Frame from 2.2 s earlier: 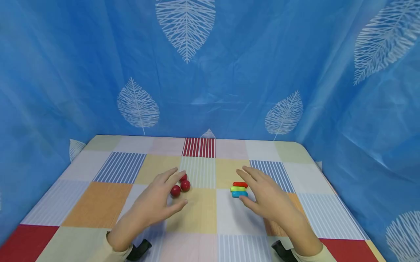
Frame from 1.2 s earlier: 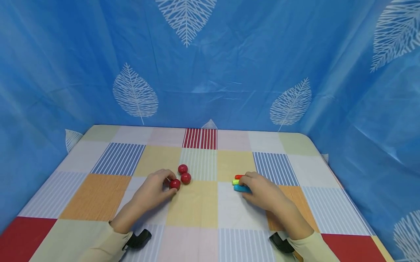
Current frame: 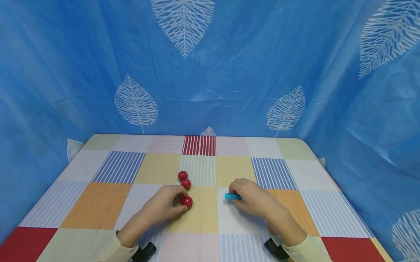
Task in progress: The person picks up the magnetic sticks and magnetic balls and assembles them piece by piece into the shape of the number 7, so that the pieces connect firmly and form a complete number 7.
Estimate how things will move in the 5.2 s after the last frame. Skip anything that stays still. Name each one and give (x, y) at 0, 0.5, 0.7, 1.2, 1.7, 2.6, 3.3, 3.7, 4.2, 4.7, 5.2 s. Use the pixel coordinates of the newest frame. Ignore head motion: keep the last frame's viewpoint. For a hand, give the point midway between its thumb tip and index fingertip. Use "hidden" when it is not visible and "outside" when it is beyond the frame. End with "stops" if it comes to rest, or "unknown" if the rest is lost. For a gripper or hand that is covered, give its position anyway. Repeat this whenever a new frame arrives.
red magnetic ball: (186, 184) (186, 184) (186, 184) (186, 184) (186, 184) (186, 184) (186, 184) (184, 184) (188, 184) (195, 186) (202, 189)
blue magnetic stick: (232, 196) (226, 197) (223, 198) (215, 198) (206, 201) (199, 202) stops
right hand: (234, 200) (227, 200) (223, 201) (215, 202) (206, 204) (200, 206) (195, 187) (186, 186) (187, 188) (193, 190) (200, 192)

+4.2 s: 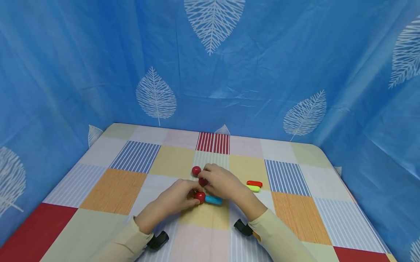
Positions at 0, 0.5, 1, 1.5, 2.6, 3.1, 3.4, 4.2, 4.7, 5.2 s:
red magnetic ball: (203, 180) (209, 183) (217, 186) (224, 190) (228, 201) stops
yellow-green magnetic stick: (253, 188) (253, 188) (253, 188) (253, 188) (253, 188) (253, 188) (253, 188) (254, 193) (253, 197) (251, 200)
right hand: (203, 184) (208, 187) (215, 189) (223, 193) (228, 204) (233, 198) (248, 189) (254, 195) (254, 200) (252, 203)

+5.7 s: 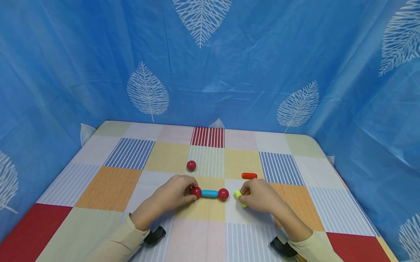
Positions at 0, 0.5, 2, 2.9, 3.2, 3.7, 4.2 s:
yellow-green magnetic stick: (240, 199) (232, 207) (219, 209) stops
red magnetic stick: (249, 175) (249, 175) (249, 175) (249, 175) (249, 175) (249, 178) (246, 183)
right hand: (242, 199) (235, 208) (225, 210) (248, 177) (250, 175) (250, 179) (246, 186)

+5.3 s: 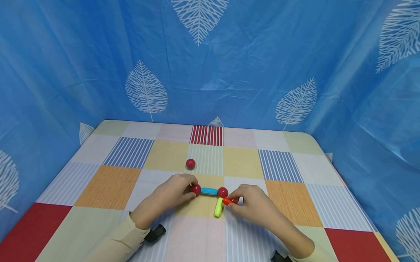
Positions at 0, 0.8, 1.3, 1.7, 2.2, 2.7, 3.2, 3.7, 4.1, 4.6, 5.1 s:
red magnetic stick: (230, 203) (206, 222) (204, 224) (205, 225) (205, 225) (205, 225) (205, 225) (205, 224) (205, 223) (205, 225) (205, 221)
left hand: (198, 193) (198, 193) (198, 193) (197, 193) (198, 193) (198, 195) (196, 213) (197, 226) (203, 223) (207, 222) (205, 227)
right hand: (230, 206) (206, 226) (204, 221) (218, 207) (218, 210) stops

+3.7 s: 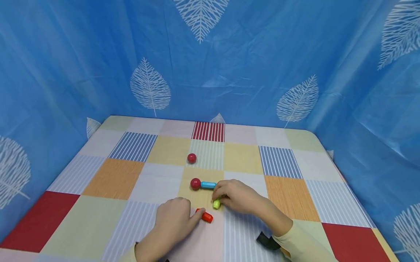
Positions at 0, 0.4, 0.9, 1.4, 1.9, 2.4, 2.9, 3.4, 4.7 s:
red magnetic ball: (192, 158) (192, 158) (192, 158) (192, 158) (192, 158) (192, 158) (192, 158) (192, 157) (183, 179)
red magnetic stick: (204, 215) (204, 215) (204, 216) (204, 213) (208, 213) (210, 212) (213, 210) stops
left hand: (196, 217) (202, 215) (205, 214) (204, 218) (207, 219) (210, 217) (207, 192) (195, 157) (185, 182)
right hand: (216, 203) (217, 202) (217, 202) (217, 203) (216, 202) (216, 201) (219, 200) (219, 201) (215, 213)

